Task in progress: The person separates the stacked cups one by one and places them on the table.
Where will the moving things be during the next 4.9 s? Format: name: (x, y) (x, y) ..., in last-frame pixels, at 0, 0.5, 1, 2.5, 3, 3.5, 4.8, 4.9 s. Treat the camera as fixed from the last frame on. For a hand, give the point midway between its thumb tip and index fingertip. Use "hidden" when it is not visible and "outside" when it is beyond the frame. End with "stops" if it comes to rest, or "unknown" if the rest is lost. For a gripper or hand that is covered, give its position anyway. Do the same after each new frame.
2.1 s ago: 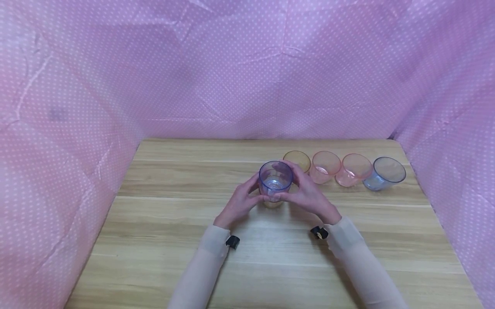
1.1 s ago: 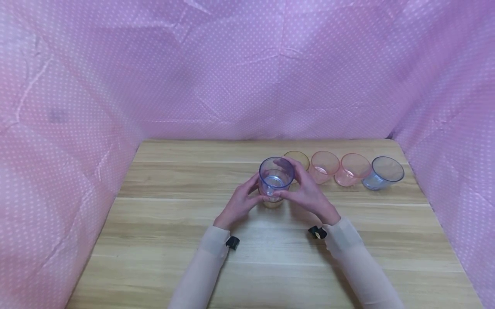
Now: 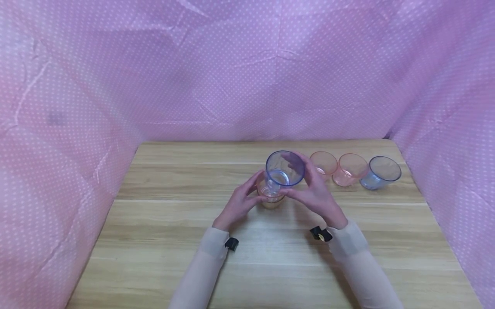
clear blue plastic cup: (284, 172) (299, 170) (315, 169) (361, 169) (374, 169) (386, 171) (398, 184) (398, 184)
right hand: (284, 173) (300, 170) (316, 168) (365, 170) (378, 172) (390, 173) (403, 186) (405, 187)

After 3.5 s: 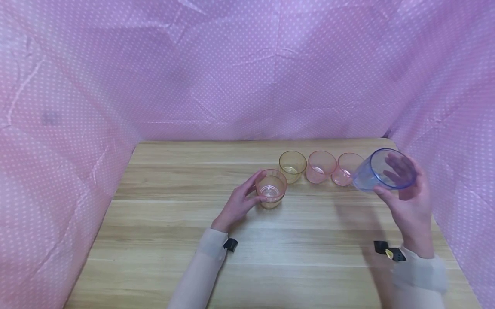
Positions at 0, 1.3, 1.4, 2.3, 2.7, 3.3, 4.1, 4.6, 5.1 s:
clear blue plastic cup: (385, 171) (397, 184) (397, 184) (402, 194) (403, 196) (399, 198) stops
right hand: (389, 173) (403, 186) (404, 187) (407, 195) (405, 196) (401, 199) (403, 202) (400, 203) (399, 202)

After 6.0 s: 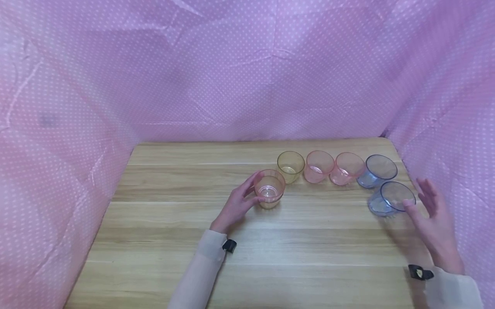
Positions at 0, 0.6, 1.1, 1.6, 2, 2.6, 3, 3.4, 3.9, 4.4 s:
right hand: (420, 192) (399, 187) (352, 188) (312, 195) (289, 194) (276, 188) (274, 187) (274, 187) (274, 187) (269, 187)

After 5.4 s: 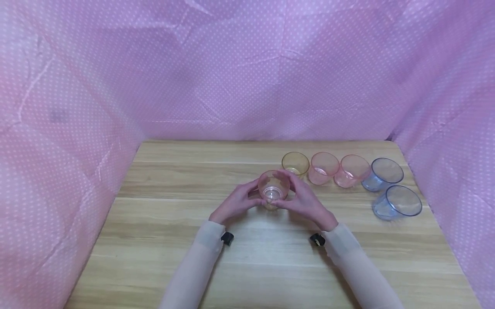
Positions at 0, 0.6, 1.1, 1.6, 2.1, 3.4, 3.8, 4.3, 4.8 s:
clear pink plastic cup: (274, 187) (276, 184) (277, 183) (278, 182) (283, 181) (311, 183) (321, 184) (332, 185) (343, 186)
right hand: (273, 188) (274, 186) (276, 184) (278, 183) (284, 181) (312, 184) (323, 186) (334, 188) (346, 189)

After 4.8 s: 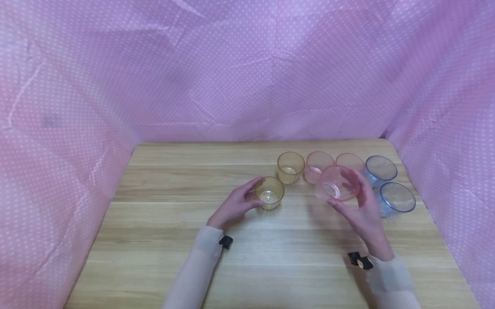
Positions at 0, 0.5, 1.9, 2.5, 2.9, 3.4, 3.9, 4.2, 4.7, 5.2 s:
clear pink plastic cup: (337, 185) (344, 186) (354, 196) stops
right hand: (340, 187) (347, 188) (359, 195) (356, 197) (357, 197) (357, 195) (360, 194) (363, 192) (349, 189) (311, 194)

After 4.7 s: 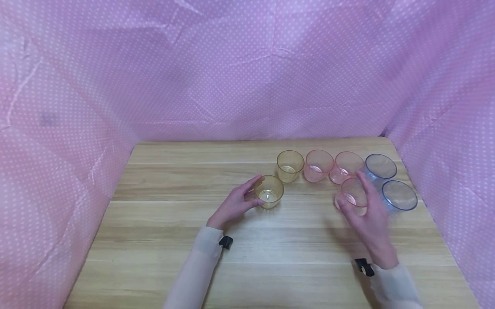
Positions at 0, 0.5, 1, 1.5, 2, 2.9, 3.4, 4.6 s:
clear yellow plastic cup: (269, 192) (269, 192) (269, 192) (269, 192) (269, 193) (278, 194) (298, 193) (315, 195)
left hand: (261, 190) (261, 190) (261, 190) (261, 191) (260, 191) (252, 185) (241, 181) (236, 181)
right hand: (349, 188) (310, 193) (284, 195) (273, 193) (270, 192) (279, 193) (299, 193) (317, 194)

